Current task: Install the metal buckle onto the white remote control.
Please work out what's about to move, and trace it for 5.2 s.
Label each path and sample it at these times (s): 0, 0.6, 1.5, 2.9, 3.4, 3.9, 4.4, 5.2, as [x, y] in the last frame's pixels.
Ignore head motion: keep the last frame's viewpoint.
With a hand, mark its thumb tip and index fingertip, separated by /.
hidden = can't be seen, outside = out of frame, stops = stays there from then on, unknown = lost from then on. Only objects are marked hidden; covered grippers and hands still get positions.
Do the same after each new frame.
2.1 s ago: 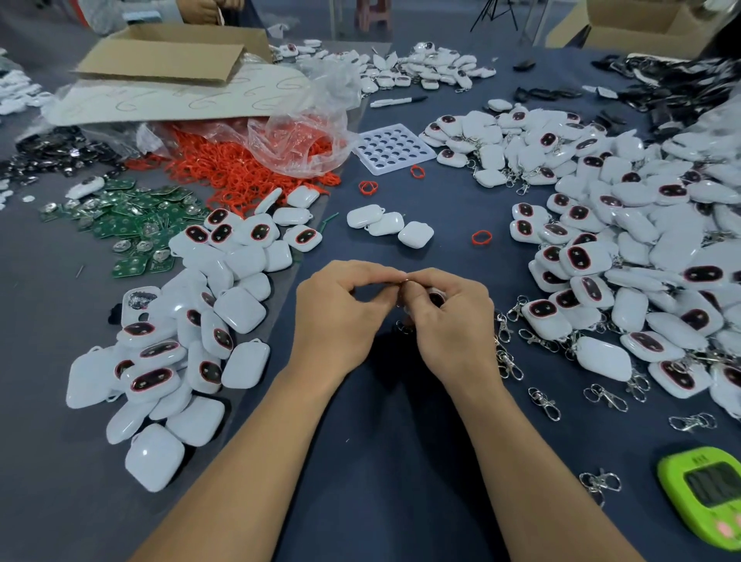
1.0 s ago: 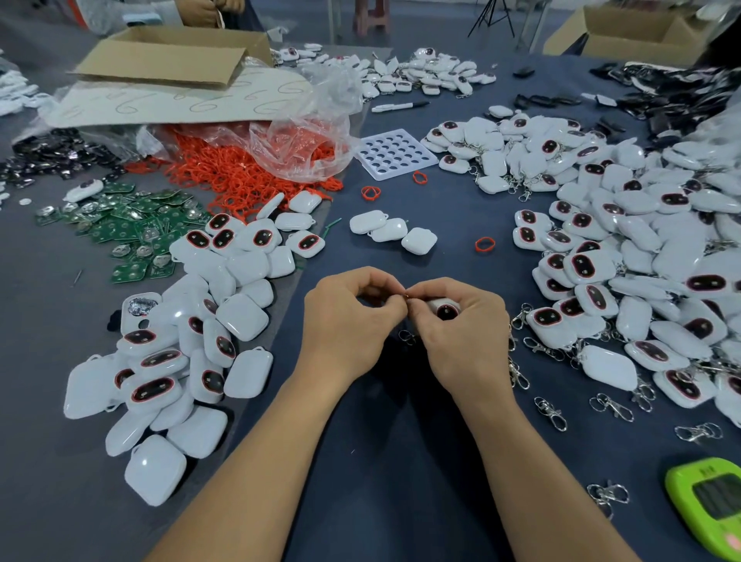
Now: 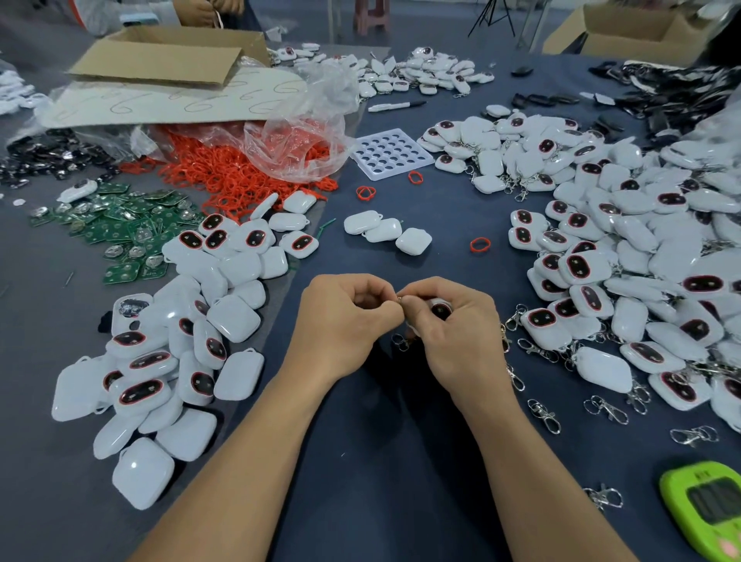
white remote control: [439, 308] [426, 294] [418, 304] [432, 289] [435, 284] [435, 281] [435, 293] [435, 289]
metal buckle with key ring: [398, 299] [377, 307] [379, 312] [401, 298] [403, 290] [410, 282] [403, 295] [409, 295]
left hand: [394, 311]/[404, 309] [387, 314]/[390, 311] [394, 315]/[393, 315] [401, 300]/[395, 326] [403, 292]/[414, 304] [411, 289]/[424, 291] [403, 291]/[400, 315] [409, 294]/[418, 317]
right hand: [403, 301]/[393, 298] [415, 297]/[414, 272] [410, 304]/[405, 289] [426, 291]/[427, 271] [429, 288]/[429, 270] [433, 279]/[430, 266] [419, 293]/[431, 276] [436, 279]/[429, 272]

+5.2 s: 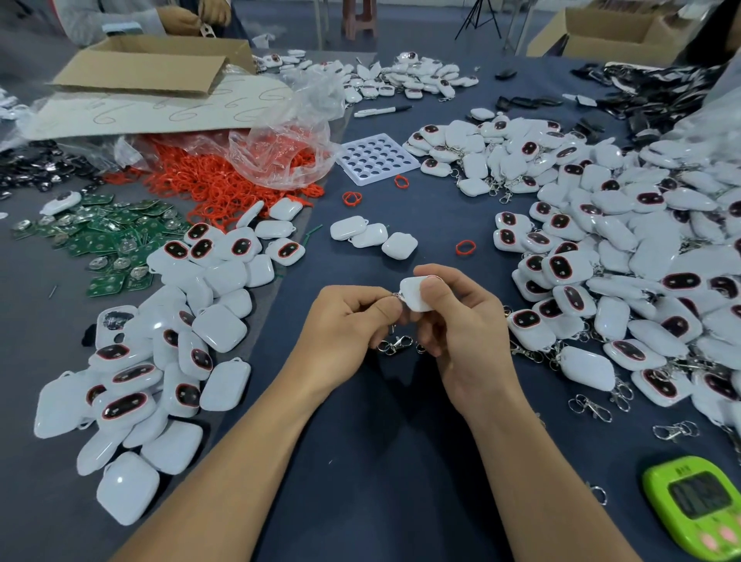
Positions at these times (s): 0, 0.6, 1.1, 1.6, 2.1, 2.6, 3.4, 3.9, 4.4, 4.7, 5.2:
white remote control: [419, 293] [429, 293] [423, 298] [522, 246] hidden hidden hidden hidden hidden hidden hidden
white remote control: [399, 246] [399, 246] [399, 246] [399, 246] [404, 242] [396, 267] [434, 289] [427, 316] [417, 320] [418, 319] [433, 313]
metal buckle with key ring: [396, 345] [396, 345] [396, 345] [396, 345] [396, 345] [396, 345] [400, 339] [395, 328] [393, 316] [391, 317] [396, 328]
left hand: [393, 299]/[403, 322] [397, 303]/[391, 330] [391, 312]/[382, 341] [375, 302]/[377, 272] [392, 279]/[409, 238] [391, 277]/[397, 264] [395, 337]/[397, 330] [382, 315]/[392, 294] [387, 301]/[390, 284] [385, 303]/[391, 285] [385, 312]/[408, 295]
right hand: [420, 283]/[413, 277] [426, 287]/[419, 275] [414, 294]/[412, 279] [480, 269]/[486, 233] [411, 318]/[391, 300] [407, 290]/[397, 276] [430, 284]/[421, 293] [412, 328]/[433, 325] [392, 320]/[392, 321] [388, 318]/[391, 321] [403, 315]/[401, 322]

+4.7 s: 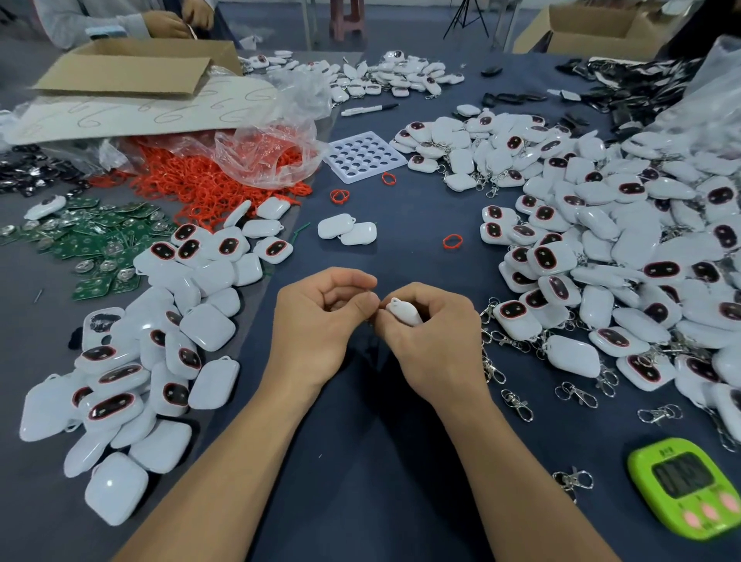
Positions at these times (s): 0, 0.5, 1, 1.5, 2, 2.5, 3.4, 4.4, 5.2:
white remote control: [404, 312] [419, 306] [422, 305] [419, 305] [433, 300] [427, 302] [420, 302] [399, 304] [394, 309]
metal buckle with key ring: [377, 311] [382, 320] [385, 315] [385, 314] [391, 303] [389, 309] [345, 288] [367, 310] [369, 309]
left hand: [372, 298]/[377, 279] [372, 307]/[394, 288] [380, 311]/[388, 302] [382, 310]/[389, 302] [379, 308]/[389, 298] [384, 314]/[394, 306] [343, 300]/[345, 292] [372, 327]/[383, 334] [372, 324]/[377, 323]
right hand: [376, 312]/[379, 316] [390, 308]/[388, 315] [392, 308]/[390, 311] [389, 307]/[388, 318] [400, 304]/[398, 306] [397, 313]/[389, 313] [407, 319]/[405, 296] [405, 301]/[389, 284] [398, 303]/[383, 290]

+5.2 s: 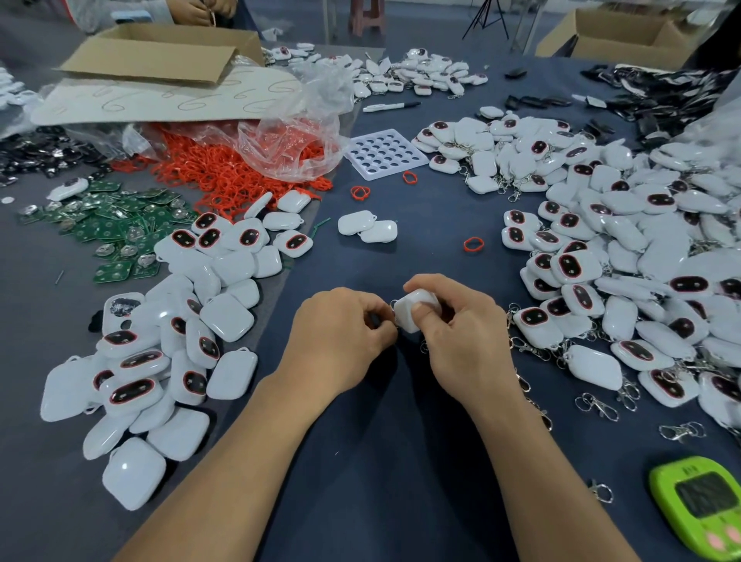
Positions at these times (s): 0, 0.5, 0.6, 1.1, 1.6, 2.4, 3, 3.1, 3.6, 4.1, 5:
white remote control: [417, 309] [433, 297] [434, 297] [432, 298] [426, 297] [426, 300] [430, 293] [426, 295] [427, 302] [431, 296] [677, 225]
metal buckle with key ring: [390, 308] [408, 303] [412, 299] [411, 302] [403, 315] [402, 309] [410, 298] [407, 300] [405, 316] [409, 306] hidden
left hand: [391, 323]/[396, 322] [407, 306]/[414, 286] [407, 301]/[415, 293] [412, 307]/[422, 308] [402, 304]/[416, 309] [393, 312]/[398, 325] [410, 302]/[426, 308] [405, 304]/[419, 312] [395, 318]/[387, 342] [403, 310]/[396, 337] [392, 301]/[392, 275]
right hand: [418, 304]/[404, 289] [443, 298]/[431, 279] [442, 299]/[429, 279] [439, 297]/[426, 279] [431, 295]/[420, 277] [435, 294]/[424, 283] [438, 290]/[423, 275] [434, 292]/[420, 277] [433, 295]/[421, 280] [438, 288]/[425, 277] [521, 282]/[492, 224]

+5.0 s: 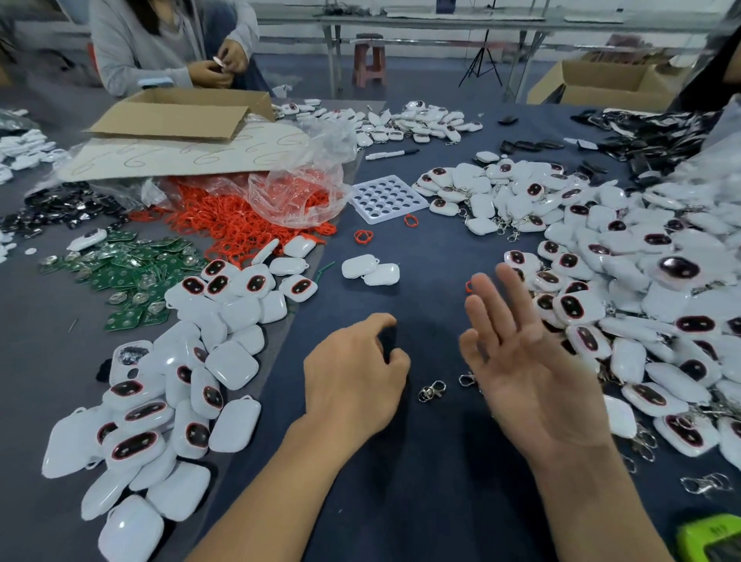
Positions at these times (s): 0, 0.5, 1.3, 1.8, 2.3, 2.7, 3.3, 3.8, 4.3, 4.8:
white remote control: [674, 270] [683, 329] stops
white remote control: [359, 267] [377, 295] [409, 345] [465, 331] [471, 340] [461, 348] [463, 355] stops
metal buckle with key ring: [432, 392] [432, 392] hidden hidden hidden [422, 348] [426, 366] [435, 352] [428, 353] [429, 364]
left hand: [395, 346]/[395, 320] [382, 294]/[375, 250] [415, 342]/[416, 336] [447, 397]/[445, 376] [424, 371]/[437, 359] [400, 343]/[401, 316] [415, 350]/[418, 322] [422, 347]/[443, 340] [417, 353]/[432, 344] [418, 352]/[439, 344]
right hand: [522, 332]/[491, 270] [443, 350]/[429, 325] [399, 372]/[410, 322] [444, 345]/[457, 330] [451, 356]/[450, 335] [432, 358]/[437, 356] [426, 356]/[426, 359] [435, 360]/[433, 362] [429, 359]/[424, 357] [434, 364]/[428, 363]

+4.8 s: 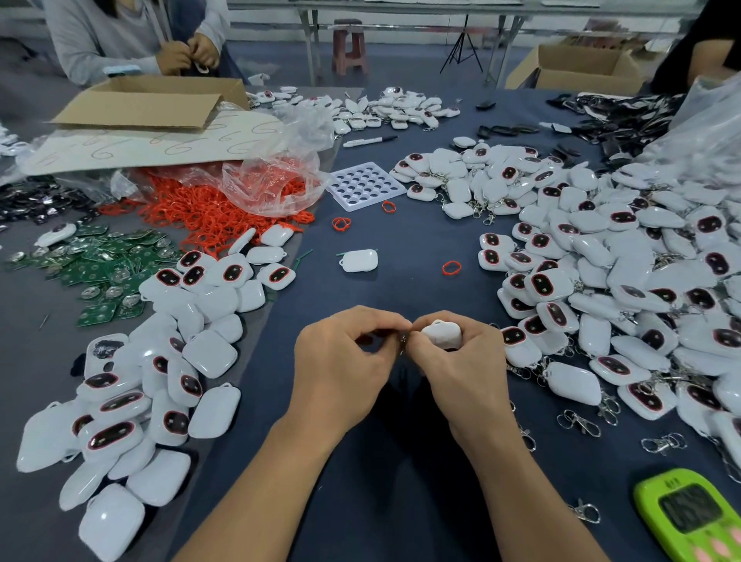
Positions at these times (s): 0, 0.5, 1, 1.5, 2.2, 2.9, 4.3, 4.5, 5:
white remote control: [442, 335] [437, 336] [443, 335] [445, 337] [445, 338] [431, 329] [419, 339] stops
metal buckle with key ring: [403, 342] [402, 335] [404, 338] [407, 346] [408, 353] [360, 319] [396, 350] [395, 352] [392, 346]
left hand: [394, 332]/[413, 322] [392, 337]/[405, 326] [400, 340]/[404, 334] [401, 352]/[408, 347] [400, 358]/[408, 354] [363, 326]/[362, 328] [390, 362]/[400, 361] stops
right hand: [410, 343]/[404, 342] [404, 339]/[399, 340] [408, 338]/[405, 337] [410, 347]/[405, 347] [411, 351]/[405, 352] [410, 336]/[413, 330] [413, 331]/[408, 322] [413, 330]/[407, 331] [414, 332]/[408, 333]

